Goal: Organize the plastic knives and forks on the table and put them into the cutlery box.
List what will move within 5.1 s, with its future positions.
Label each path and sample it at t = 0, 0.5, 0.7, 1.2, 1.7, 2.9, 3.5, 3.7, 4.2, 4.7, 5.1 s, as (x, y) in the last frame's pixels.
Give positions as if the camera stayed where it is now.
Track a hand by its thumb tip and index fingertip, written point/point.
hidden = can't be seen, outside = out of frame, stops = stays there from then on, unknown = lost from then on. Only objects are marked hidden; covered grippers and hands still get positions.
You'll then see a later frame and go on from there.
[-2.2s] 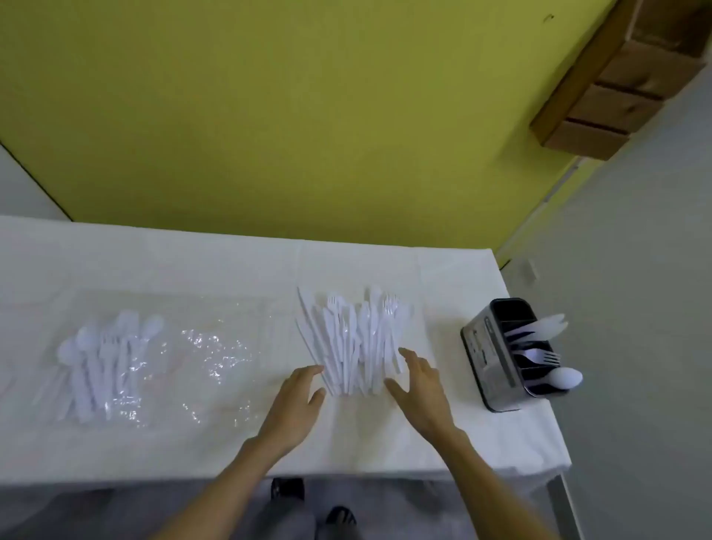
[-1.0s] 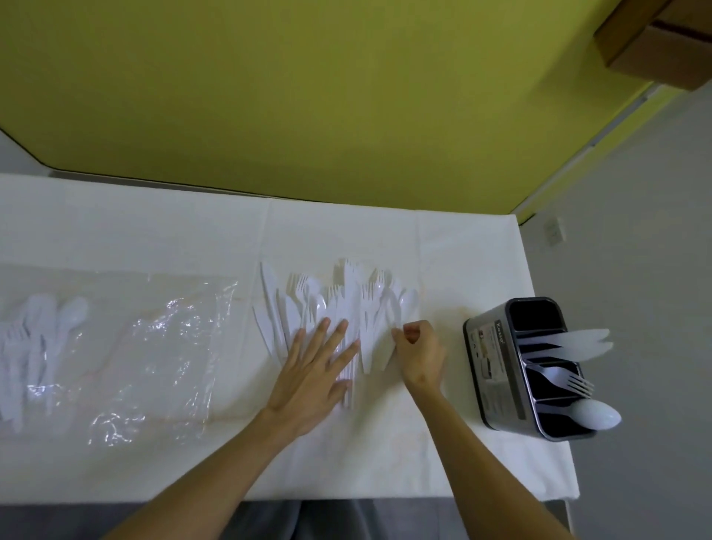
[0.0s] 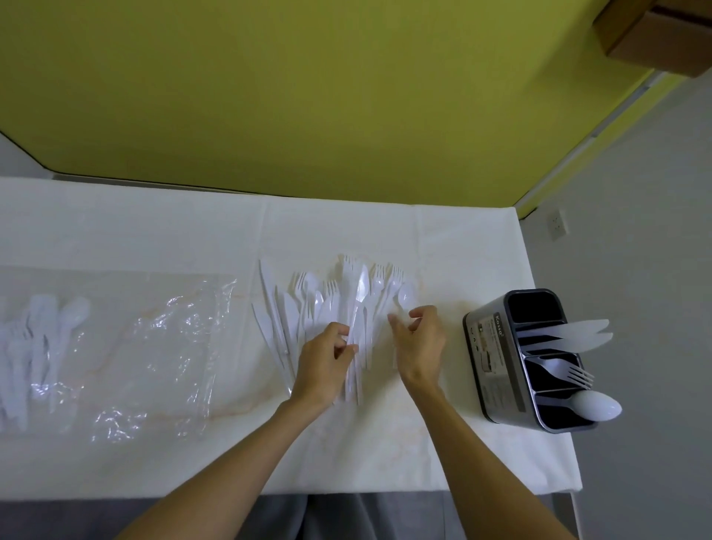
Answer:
bunch of white plastic knives: (358, 303) (338, 302) (336, 304) (331, 308) (322, 319) (326, 321) (313, 317) (316, 319) (311, 318) (294, 312) (306, 317)
white plastic spoon: (407, 305) (448, 328) stops
white plastic fork: (389, 292) (391, 292) (406, 298) (432, 314) stops
white plastic fork: (376, 289) (376, 289) (376, 289) (383, 292) (404, 307) stops
white plastic fork: hidden hidden hidden (363, 306) (361, 308) (378, 306) stops
left hand: (354, 343)/(349, 332) (344, 343)/(339, 336) (343, 347)/(338, 338) (343, 347)/(337, 336) (317, 342)/(324, 342) (320, 348)/(325, 350) (310, 363)/(313, 340) (316, 356)/(316, 342) (314, 352)/(318, 345) (308, 342)/(309, 349) (307, 347)/(312, 352)
right hand: (399, 314)/(407, 316) (388, 312)/(393, 315) (404, 321)/(412, 319) (388, 312)/(397, 312) (360, 317)/(371, 325) (362, 330)/(364, 336) (368, 352)/(373, 361) (363, 340)/(366, 346) (364, 323)/(370, 331) (381, 353)/(385, 361) (376, 340)/(378, 353)

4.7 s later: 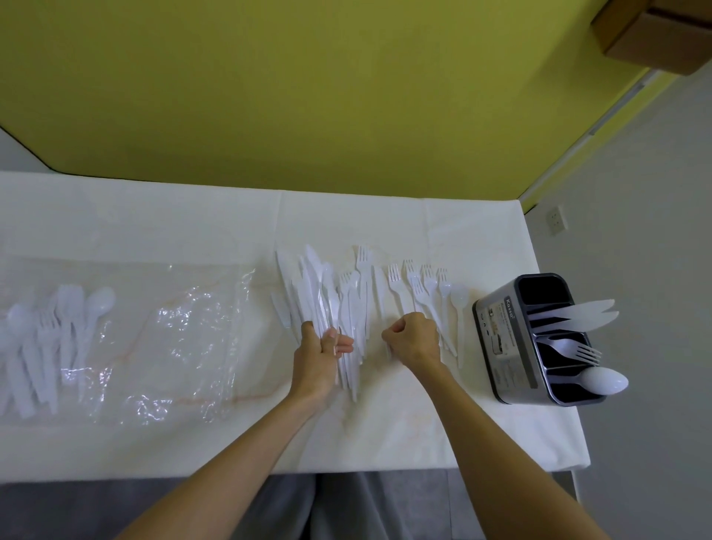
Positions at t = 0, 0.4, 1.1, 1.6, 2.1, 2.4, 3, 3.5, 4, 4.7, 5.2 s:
bunch of white plastic knives: (314, 298) (325, 303) (317, 298) (329, 301) (313, 301) (315, 302) (319, 306) (326, 307) (336, 297) (309, 298) (300, 297)
white plastic fork: (363, 278) (363, 278) (363, 278) (363, 278) (364, 279) (367, 278) (395, 285) (402, 285) hidden hidden hidden
left hand: (327, 327)/(329, 333) (327, 331)/(332, 336) (321, 328)/(321, 328) (331, 337)/(327, 335) (314, 335)/(310, 331) (313, 339)/(310, 333) (318, 339)/(316, 335) (321, 339)/(322, 326) (342, 321)/(336, 323) (318, 333)/(315, 325) (308, 333)/(302, 325)
right hand: (396, 338)/(401, 344) (390, 326)/(393, 338) (357, 316)/(365, 320) (366, 289)/(366, 304) (372, 305)/(378, 306) (371, 300)/(377, 303) (383, 309)/(386, 308) (375, 309)/(380, 313) (367, 307)/(367, 313) (388, 328)/(394, 337) (366, 342)/(373, 350)

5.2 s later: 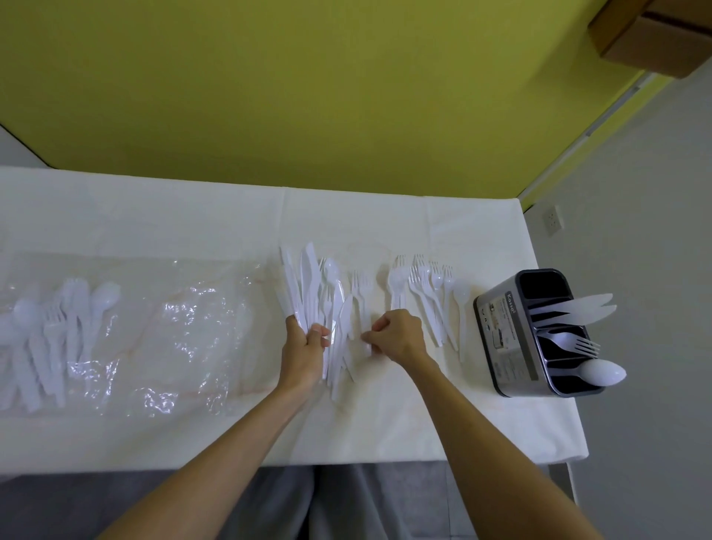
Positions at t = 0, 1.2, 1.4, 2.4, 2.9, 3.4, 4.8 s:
bunch of white plastic knives: (305, 292) (311, 298) (288, 298) (466, 279) (527, 281) (519, 260) (566, 272)
left hand: (313, 327)/(306, 319) (314, 332)/(308, 327) (298, 335)/(291, 330) (452, 307)/(457, 299) (519, 298)/(529, 297) (520, 286)/(527, 290) (566, 289)/(552, 288)
right hand: (369, 337)/(377, 344) (348, 289)/(350, 300) (332, 312)/(357, 309) (649, 265)/(698, 248) (585, 265)/(582, 270) (595, 271)/(586, 271) (609, 303)/(606, 298)

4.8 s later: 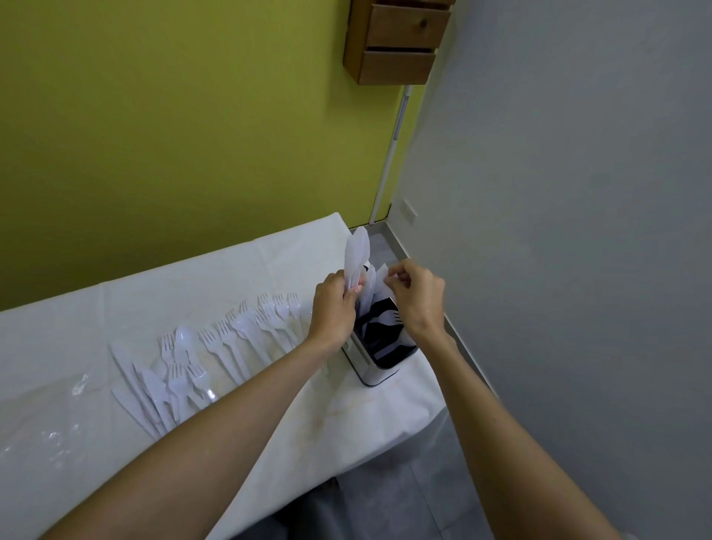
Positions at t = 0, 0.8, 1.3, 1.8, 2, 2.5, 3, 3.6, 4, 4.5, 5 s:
bunch of white plastic knives: (356, 265) (365, 291) stops
white plastic spoon: (187, 350) (187, 350) (187, 350) (187, 350) (187, 350) (187, 350) (187, 350) (197, 346) (214, 334) stops
left hand: (357, 279)/(353, 282) (358, 311)/(354, 303) (346, 316)/(352, 287) (283, 326)/(290, 301) (218, 362)/(228, 340) (169, 415)/(177, 393) (178, 406)/(174, 394) (189, 405)/(173, 404) (181, 409)/(172, 410) (178, 409)/(168, 408) (184, 400)/(186, 407)
right hand: (392, 277)/(390, 274) (383, 285)/(399, 270) (406, 283)/(406, 284) (373, 278)/(367, 272) (296, 317)/(284, 309) (231, 370)/(233, 353) (202, 394)/(220, 393) (226, 369)/(231, 373) (214, 401)/(228, 395) (241, 371)/(258, 370) (245, 351)/(255, 359)

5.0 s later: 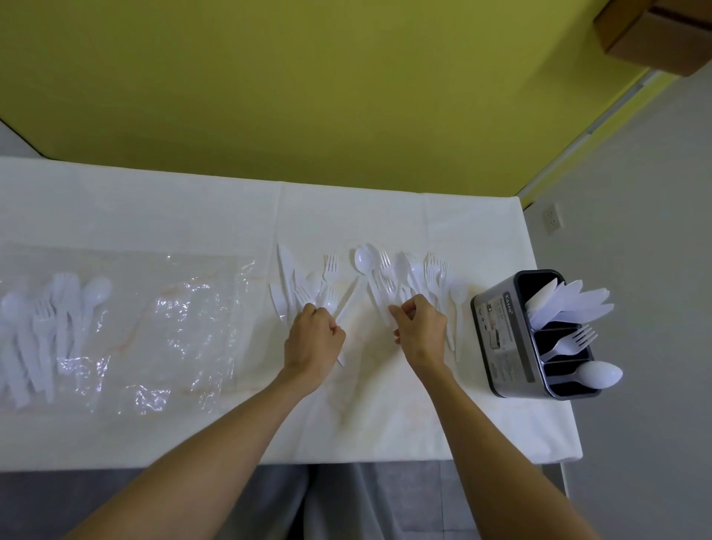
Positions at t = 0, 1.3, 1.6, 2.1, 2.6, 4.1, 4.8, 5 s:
bunch of white plastic knives: (287, 287) (287, 287) (287, 287) (284, 300) (265, 304) (283, 292) (286, 284) (339, 249)
pair of white plastic knives: hidden hidden hidden hidden (298, 311) (316, 313) (337, 307) (416, 276)
white plastic fork: (328, 283) (324, 295) (362, 281) (361, 275) (361, 275) hidden hidden hidden
white plastic spoon: hidden hidden hidden (319, 303) (343, 292) (354, 293) stops
left hand: (331, 325)/(330, 331) (320, 342)/(306, 336) (299, 334)/(300, 341) (273, 343)/(275, 330) (264, 328)/(262, 334) (278, 313)/(268, 315) (272, 326)/(277, 327) (332, 284)/(339, 285)
right hand: (396, 306)/(402, 317) (333, 316)/(344, 324) (368, 308)/(370, 309) (362, 317)/(363, 325) (347, 310)/(348, 322) (331, 332)/(338, 337) (333, 321)/(340, 318) (394, 298)/(399, 289)

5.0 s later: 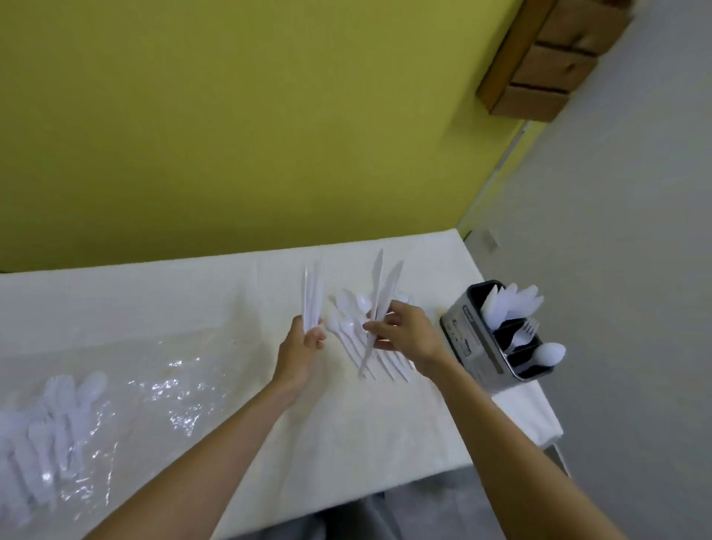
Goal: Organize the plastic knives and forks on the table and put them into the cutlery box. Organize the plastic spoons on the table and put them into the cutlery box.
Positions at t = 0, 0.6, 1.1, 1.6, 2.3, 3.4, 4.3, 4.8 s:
bunch of white plastic knives: (310, 301) (425, 259) (485, 284) (489, 289) (490, 300) (487, 304) (496, 303) (496, 303)
pair of white plastic knives: (380, 306) (541, 272) (518, 285) (518, 287) (529, 281) (501, 301) (510, 300) (510, 300)
left hand: (313, 330)/(319, 330) (454, 274)/(461, 270) (500, 297)/(492, 295) (502, 310)/(499, 295) (491, 310)/(488, 302) (475, 314)/(474, 302) (317, 368)/(320, 359) (356, 371)/(350, 343)
right hand: (367, 328)/(370, 321) (518, 289)/(522, 295) (507, 306)/(520, 309) (523, 308)/(517, 304) (524, 284)/(526, 289) (516, 279)/(504, 277) (418, 321)/(403, 308) (374, 354)/(374, 326)

